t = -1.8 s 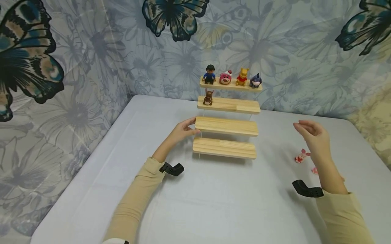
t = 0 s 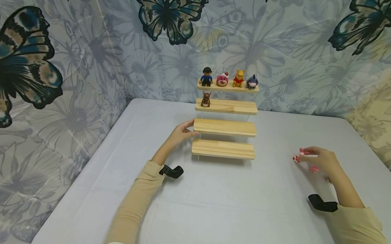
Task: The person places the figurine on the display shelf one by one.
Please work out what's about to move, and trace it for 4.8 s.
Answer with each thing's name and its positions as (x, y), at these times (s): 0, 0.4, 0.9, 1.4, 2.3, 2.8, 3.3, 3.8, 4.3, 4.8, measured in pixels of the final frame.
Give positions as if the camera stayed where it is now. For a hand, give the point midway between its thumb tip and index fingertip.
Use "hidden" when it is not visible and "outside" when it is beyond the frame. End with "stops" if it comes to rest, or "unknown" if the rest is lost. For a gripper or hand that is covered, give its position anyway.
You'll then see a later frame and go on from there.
pink Piglet figurine with long ears: (300, 156) (300, 155) (299, 155) (298, 151) (293, 140) (290, 133) (286, 126) (280, 120) (268, 114) (259, 107)
right hand: (309, 153) (309, 154) (309, 153) (307, 150) (302, 140) (300, 133) (295, 127) (286, 119) (278, 113) (265, 106)

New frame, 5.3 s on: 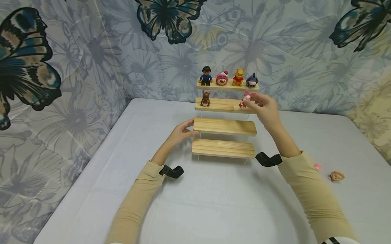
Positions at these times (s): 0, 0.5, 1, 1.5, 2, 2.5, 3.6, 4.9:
pink Piglet figurine with long ears: (246, 100) (236, 98) (228, 100) (224, 100) stops
right hand: (254, 99) (243, 96) (234, 96) (230, 96) (227, 97) (226, 97) (227, 98) (243, 103)

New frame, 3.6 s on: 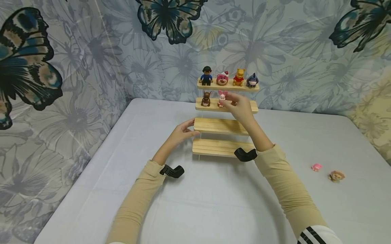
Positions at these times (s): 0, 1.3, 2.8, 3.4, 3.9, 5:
right hand: (227, 98) (243, 103) (264, 113) (277, 120) (291, 128) (320, 145)

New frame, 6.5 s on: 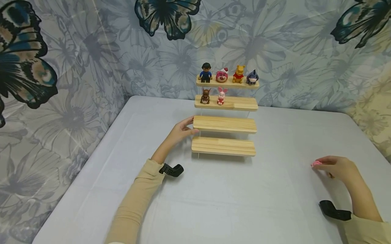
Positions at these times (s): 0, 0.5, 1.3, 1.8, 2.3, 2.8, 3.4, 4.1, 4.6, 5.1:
small round pink pig figurine: (316, 164) (316, 162) (313, 148) (302, 143) (292, 139) (281, 133) (273, 125) (260, 112) (246, 105) (239, 101)
right hand: (323, 164) (323, 161) (321, 149) (309, 144) (300, 140) (288, 135) (280, 126) (267, 113) (253, 106) (245, 100)

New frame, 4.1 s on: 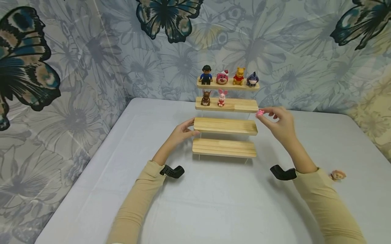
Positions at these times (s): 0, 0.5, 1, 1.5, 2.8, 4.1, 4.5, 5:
small round pink pig figurine: (260, 113) (246, 106) (239, 102) (237, 101) stops
right hand: (267, 115) (254, 107) (245, 101) (242, 100) (243, 101) (261, 107) (272, 109) (282, 115)

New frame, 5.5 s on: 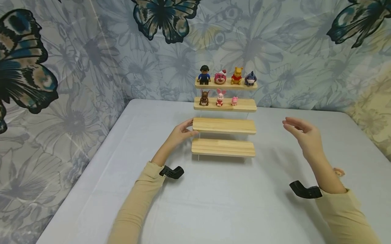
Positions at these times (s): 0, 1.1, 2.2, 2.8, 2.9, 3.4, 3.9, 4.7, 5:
small tan and orange figurine: (338, 172) (338, 172) (338, 172) (338, 172) (338, 172) (336, 171) (336, 172) (333, 163) (332, 159)
right hand: (292, 122) (311, 142) (334, 160) (338, 168) (338, 169) (340, 170) (343, 171) (340, 164) (339, 159)

